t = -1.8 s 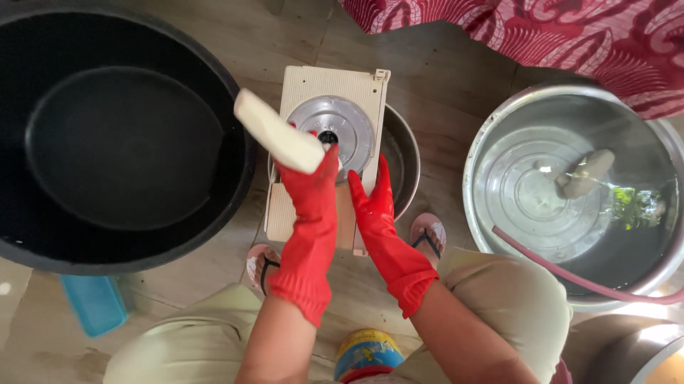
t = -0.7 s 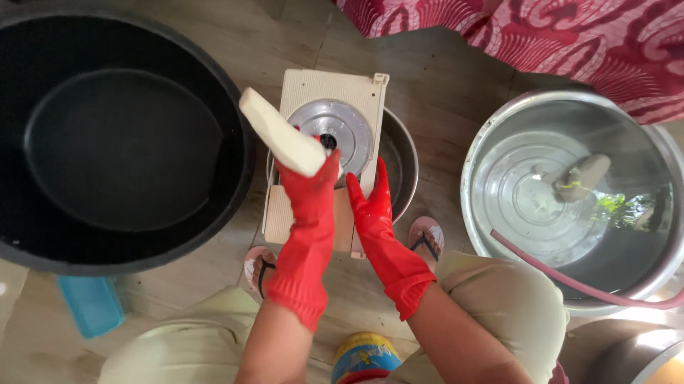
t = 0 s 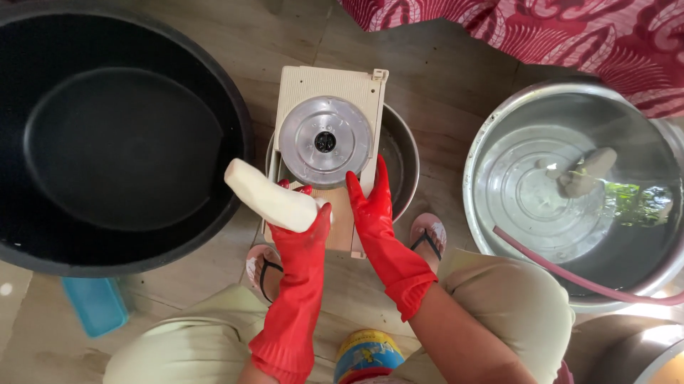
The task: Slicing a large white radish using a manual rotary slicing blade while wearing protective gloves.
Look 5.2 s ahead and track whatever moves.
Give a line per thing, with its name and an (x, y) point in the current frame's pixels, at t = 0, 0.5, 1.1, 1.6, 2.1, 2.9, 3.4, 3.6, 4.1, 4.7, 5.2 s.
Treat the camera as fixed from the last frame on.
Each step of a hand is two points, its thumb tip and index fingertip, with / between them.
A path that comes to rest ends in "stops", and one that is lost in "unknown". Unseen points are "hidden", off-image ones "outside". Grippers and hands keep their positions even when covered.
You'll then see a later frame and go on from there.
large peeled white radish: (273, 199) (268, 199) (269, 176) (267, 140) (283, 176) (266, 154) (265, 147) stops
left hand: (336, 196)/(277, 182) (324, 207)/(292, 184) (331, 186)/(281, 179) (324, 168)/(266, 146) (344, 188)/(307, 173) (324, 170)/(278, 163) (323, 168)/(275, 156) stops
right hand: (344, 166)/(378, 153) (343, 166)/(377, 152) (343, 164)/(376, 152) (384, 169)/(386, 158) (360, 151)/(365, 145) (377, 154)/(371, 156) (402, 165)/(402, 157) (408, 166)/(409, 160) (412, 173)/(422, 161) (424, 162)/(435, 161) (415, 178)/(436, 160)

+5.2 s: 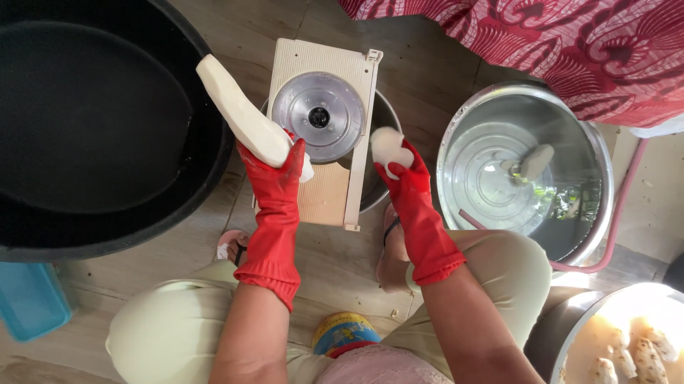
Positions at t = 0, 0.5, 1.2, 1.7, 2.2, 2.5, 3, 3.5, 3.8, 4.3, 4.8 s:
large peeled white radish: (245, 115) (244, 116) (243, 117) (245, 116) (264, 150) (278, 204) (279, 209) (277, 215) (276, 211) (275, 174) (276, 187)
left hand: (302, 144)/(254, 130) (302, 144)/(252, 131) (302, 144)/(254, 131) (303, 143)/(258, 129) (314, 165)/(256, 144) (320, 214)/(292, 169) (324, 189)/(289, 176) (328, 193)/(285, 180) (327, 187)/(288, 175) (308, 148)/(310, 159) (306, 159)/(311, 182)
right hand: (390, 160)/(407, 146) (394, 154)/(408, 152) (386, 159)/(398, 159) (373, 149)/(382, 150) (307, 189)/(311, 155) (314, 187)/(303, 159) (326, 147)/(359, 138) stops

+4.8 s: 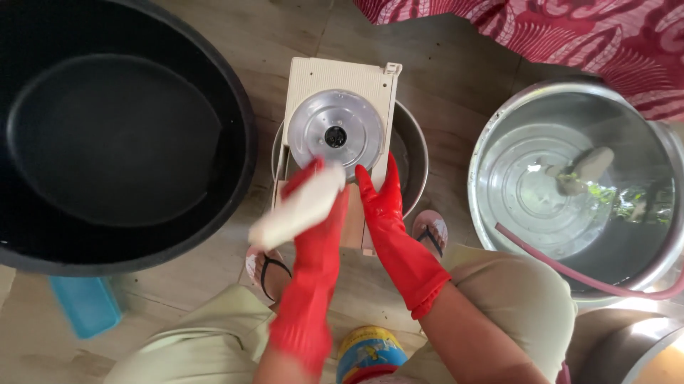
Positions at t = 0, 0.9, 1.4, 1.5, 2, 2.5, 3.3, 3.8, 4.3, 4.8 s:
large peeled white radish: (300, 208) (297, 198) (293, 215) (291, 216) (288, 225) (292, 212) (286, 226) stops
left hand: (332, 177)/(336, 201) (342, 176)/(323, 158) (349, 196)/(312, 180) (346, 197)/(315, 181) (332, 197)/(324, 189) (331, 201)/(336, 205) (330, 202)/(327, 204) (345, 208)/(307, 192) (341, 206)/(300, 192) (344, 207)/(300, 191)

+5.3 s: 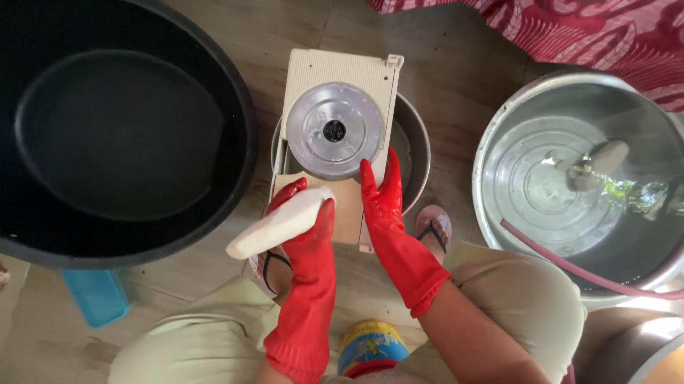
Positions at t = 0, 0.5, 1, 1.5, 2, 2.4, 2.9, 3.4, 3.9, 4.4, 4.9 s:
large peeled white radish: (282, 224) (284, 222) (283, 222) (284, 221) (283, 220) (286, 172) (287, 170) (290, 159) (290, 157) (288, 154) (284, 162)
left hand: (342, 201)/(300, 188) (343, 203)/(301, 187) (342, 200)/(299, 184) (343, 202)/(303, 188) (343, 201)/(302, 186) (348, 160)/(312, 145) (349, 159)/(309, 145) (345, 155)/(306, 140) (352, 148)/(307, 131) (348, 144)/(311, 126) (344, 150)/(304, 134)

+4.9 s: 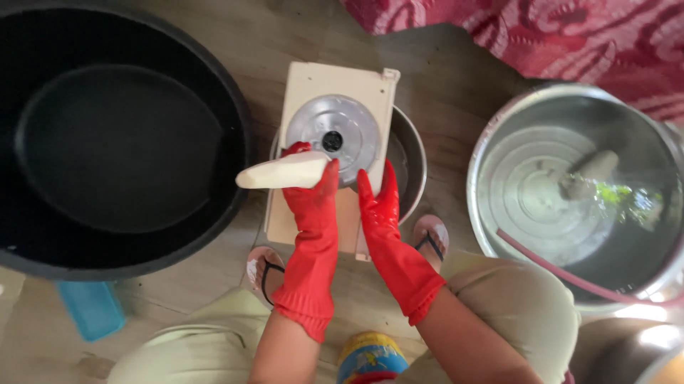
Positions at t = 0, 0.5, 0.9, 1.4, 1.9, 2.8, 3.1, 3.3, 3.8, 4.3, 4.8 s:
large peeled white radish: (284, 172) (288, 162) (294, 208) (296, 210) (297, 212) (291, 226) (297, 167) (291, 222) stops
left hand: (342, 160)/(304, 145) (338, 151)/(305, 131) (340, 195)/(309, 180) (347, 190)/(303, 182) (343, 194)/(305, 188) (339, 204)/(299, 198) (340, 143)/(307, 139) (338, 200)/(302, 194) stops

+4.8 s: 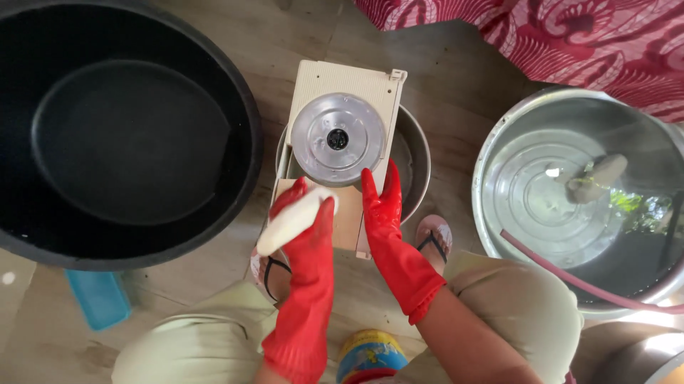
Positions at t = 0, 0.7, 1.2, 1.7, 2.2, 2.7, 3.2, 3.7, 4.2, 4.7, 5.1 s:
large peeled white radish: (294, 221) (298, 187) (301, 184) (301, 185) (305, 180) (302, 178) (303, 177) (299, 174) (300, 163) (314, 160) (317, 157)
left hand: (341, 202)/(303, 194) (345, 166)/(309, 159) (350, 165)/(315, 158) (347, 166)/(312, 160) (350, 163)/(315, 155) (349, 160)/(313, 151) (348, 160)/(315, 152) (345, 159)/(311, 149) (322, 153)/(279, 128) (322, 166)/(304, 115) (319, 166)/(308, 127)
right hand: (365, 166)/(391, 159) (364, 169)/(391, 160) (367, 167)/(393, 159) (364, 169)/(390, 160) (363, 167)/(389, 160) (362, 167)/(390, 159) (363, 167)/(390, 160) (359, 168)/(387, 160) (350, 177)/(389, 163) (331, 215)/(353, 172) (328, 191)/(340, 145)

